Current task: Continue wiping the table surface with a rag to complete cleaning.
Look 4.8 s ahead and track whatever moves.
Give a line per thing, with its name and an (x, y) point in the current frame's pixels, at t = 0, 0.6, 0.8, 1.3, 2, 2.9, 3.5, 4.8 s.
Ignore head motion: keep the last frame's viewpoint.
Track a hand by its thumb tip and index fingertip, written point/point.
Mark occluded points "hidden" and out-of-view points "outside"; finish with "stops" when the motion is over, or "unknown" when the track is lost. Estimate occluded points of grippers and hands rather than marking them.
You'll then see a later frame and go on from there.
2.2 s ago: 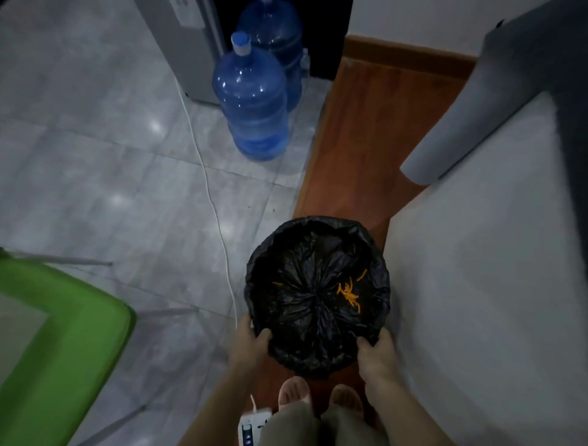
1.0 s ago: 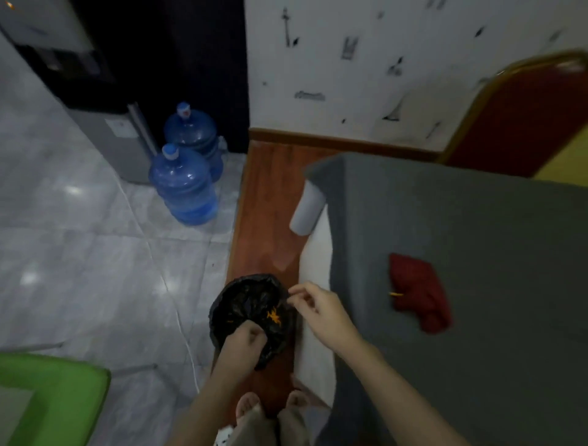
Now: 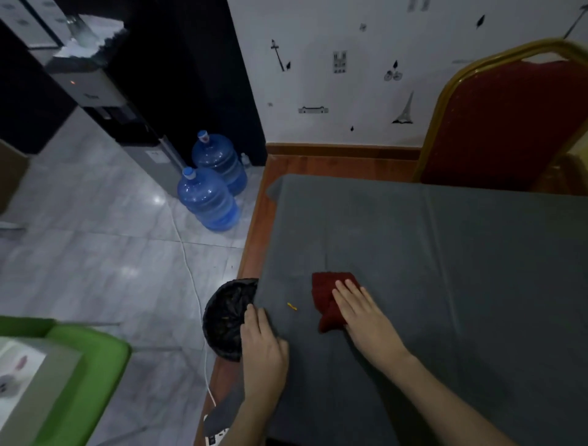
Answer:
dark red rag: (334, 299) (420, 292) (395, 278) (511, 260) outside outside outside outside
left hand: (274, 343)/(263, 317) (366, 281)/(357, 254) (369, 273)/(359, 245) (391, 261)/(383, 238) (417, 243)/(408, 221) (415, 247)/(408, 225) (454, 291)/(443, 266) outside/(574, 343)
right hand: (352, 329)/(338, 293) (402, 309)/(415, 281) (382, 292)/(389, 265) (498, 267)/(511, 254) outside outside outside outside

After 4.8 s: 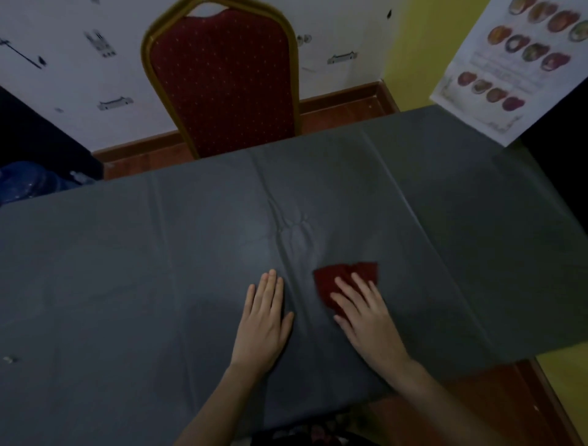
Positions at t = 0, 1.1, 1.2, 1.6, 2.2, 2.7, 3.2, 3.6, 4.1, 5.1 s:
dark red rag: (345, 286) (345, 265) (357, 250) (257, 218) (239, 185) (345, 200) (299, 265) (419, 263) (488, 255) (392, 192)
left hand: (289, 310)/(277, 280) (237, 269)/(232, 242) (227, 260)/(219, 233) (211, 224)/(208, 204) (207, 225)/(205, 204) (204, 225)/(201, 206) (257, 287)/(255, 261) (327, 312)/(321, 284) (358, 323)/(348, 293) (297, 244)/(277, 220)
right hand: (337, 312)/(336, 294) (328, 280)/(341, 263) (337, 258)/(353, 250) (246, 241)/(250, 225) (231, 200)/(239, 185) (341, 215)/(348, 203) (306, 287)/(303, 266) (414, 281)/(417, 269) (491, 271)/(490, 258) (393, 210)/(397, 196)

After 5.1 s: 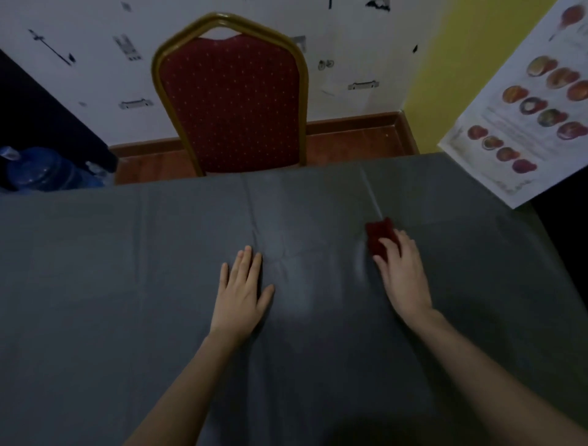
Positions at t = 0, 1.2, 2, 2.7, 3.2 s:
dark red rag: (382, 239) (280, 317) (323, 375) (390, 368) (529, 376)
left hand: (271, 283)/(256, 253) (231, 313)/(217, 283) (250, 372)/(239, 341) (364, 403)/(372, 386) (500, 368)/(498, 364)
right hand: (380, 259)/(387, 244) (288, 333)/(285, 318) (340, 397)/(332, 383) (411, 410)/(408, 375) (555, 385)/(550, 371)

